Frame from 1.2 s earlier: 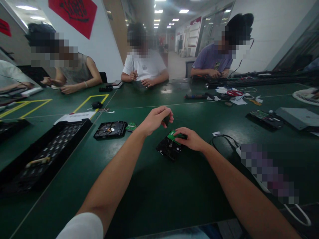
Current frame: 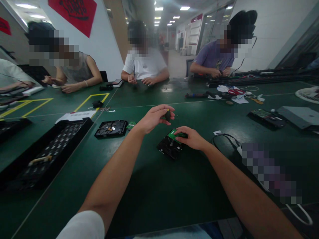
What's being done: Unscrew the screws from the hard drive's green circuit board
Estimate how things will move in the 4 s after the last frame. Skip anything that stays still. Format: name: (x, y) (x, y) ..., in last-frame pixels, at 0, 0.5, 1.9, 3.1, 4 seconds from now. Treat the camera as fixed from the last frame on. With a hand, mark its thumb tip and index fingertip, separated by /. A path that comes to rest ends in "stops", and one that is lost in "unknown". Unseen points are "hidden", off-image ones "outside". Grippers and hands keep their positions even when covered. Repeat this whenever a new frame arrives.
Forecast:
left hand: (170, 109)/(174, 111) (173, 112)/(174, 112) (173, 112)/(173, 111) (174, 114)/(176, 111) (172, 107)/(174, 112)

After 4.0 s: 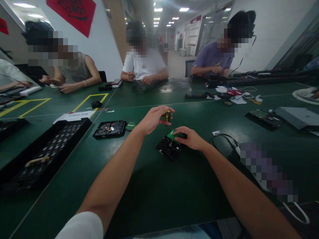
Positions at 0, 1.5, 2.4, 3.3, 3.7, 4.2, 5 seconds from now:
left hand: (171, 108)/(174, 112) (172, 109)/(173, 113) (171, 110)/(173, 113) (175, 115)/(170, 114) stops

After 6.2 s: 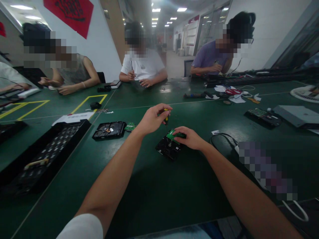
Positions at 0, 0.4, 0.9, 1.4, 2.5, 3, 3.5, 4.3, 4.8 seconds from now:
left hand: (170, 112)/(173, 110) (171, 114)/(172, 111) (173, 115)/(172, 112) (169, 111)/(175, 110) (171, 115)/(174, 111) (173, 117)/(174, 113) (172, 115)/(175, 112) (174, 119)/(175, 112) (170, 116)/(177, 109)

